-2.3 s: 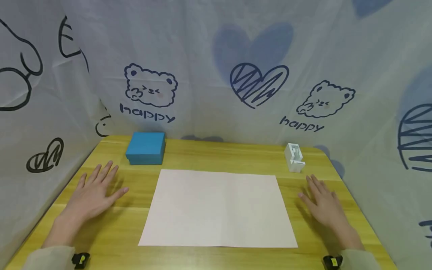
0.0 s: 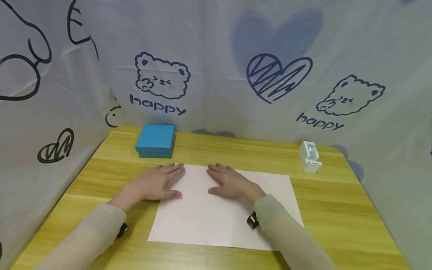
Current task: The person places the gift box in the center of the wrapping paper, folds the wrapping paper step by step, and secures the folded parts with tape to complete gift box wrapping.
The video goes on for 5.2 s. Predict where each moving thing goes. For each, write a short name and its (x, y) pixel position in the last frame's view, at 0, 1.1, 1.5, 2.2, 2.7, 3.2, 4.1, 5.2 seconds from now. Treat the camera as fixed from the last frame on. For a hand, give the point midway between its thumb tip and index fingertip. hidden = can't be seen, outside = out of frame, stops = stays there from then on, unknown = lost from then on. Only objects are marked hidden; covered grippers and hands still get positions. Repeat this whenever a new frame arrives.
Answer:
blue gift box: (156, 140) (156, 140) (156, 140) (156, 140) (154, 141) (168, 136) (233, 166) (241, 188)
left hand: (184, 178) (180, 161) (156, 141) (146, 142) (146, 141) (158, 140) (218, 171) (223, 192)
right hand: (207, 177) (205, 156) (189, 142) (172, 143) (171, 143) (187, 140) (250, 173) (256, 193)

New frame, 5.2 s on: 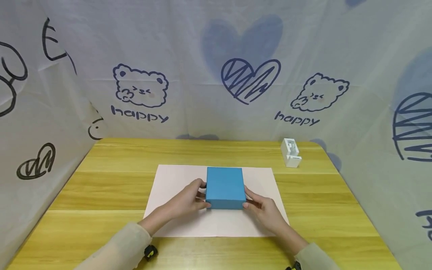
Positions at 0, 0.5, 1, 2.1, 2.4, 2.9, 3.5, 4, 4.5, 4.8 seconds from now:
blue gift box: (225, 187) (226, 188) (224, 188) (212, 190) stops
pink wrapping paper: (216, 200) (216, 200) (216, 200) (216, 200) (216, 200) (215, 200) (210, 200) (206, 200) stops
left hand: (208, 194) (208, 194) (208, 195) (219, 190) stops
right hand: (240, 191) (241, 192) (241, 192) (270, 189) (268, 196) (266, 194) (265, 176) (242, 191) (234, 200) (232, 202)

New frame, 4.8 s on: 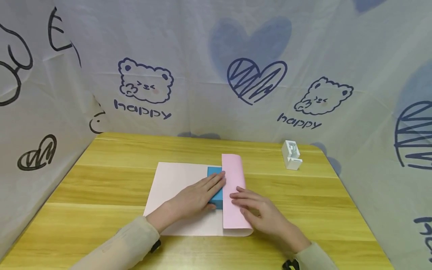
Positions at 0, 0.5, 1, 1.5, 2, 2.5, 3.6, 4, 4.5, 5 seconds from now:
right hand: (233, 202) (239, 190) (236, 186) (233, 187) (231, 187) (234, 183) (242, 201) (242, 204) (243, 207) (243, 211)

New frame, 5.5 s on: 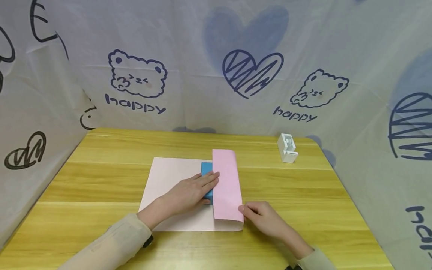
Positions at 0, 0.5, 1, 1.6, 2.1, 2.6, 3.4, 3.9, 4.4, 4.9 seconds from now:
right hand: (239, 210) (239, 214) (240, 220) (241, 178) (234, 161) (232, 159) (232, 157) (231, 154) (233, 155) (226, 174)

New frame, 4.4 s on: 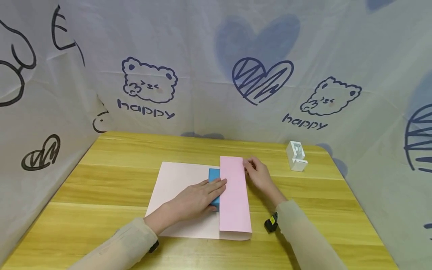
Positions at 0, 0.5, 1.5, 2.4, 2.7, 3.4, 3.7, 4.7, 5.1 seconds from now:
pink wrapping paper: (208, 199) (208, 198) (206, 198) (205, 199) (205, 198) (222, 195) (225, 195) stops
right hand: (241, 161) (234, 181) (231, 184) (231, 184) unknown

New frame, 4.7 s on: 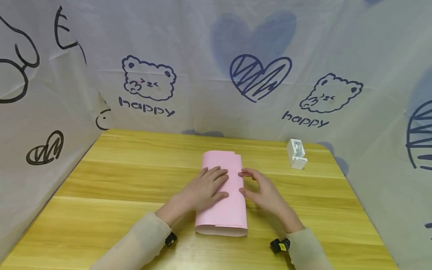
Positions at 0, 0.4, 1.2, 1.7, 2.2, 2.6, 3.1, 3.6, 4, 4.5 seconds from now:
left hand: (227, 182) (228, 181) (230, 182) (219, 178) (219, 178) (206, 159) stops
right hand: (237, 177) (241, 175) (237, 181) (237, 184) (229, 183) stops

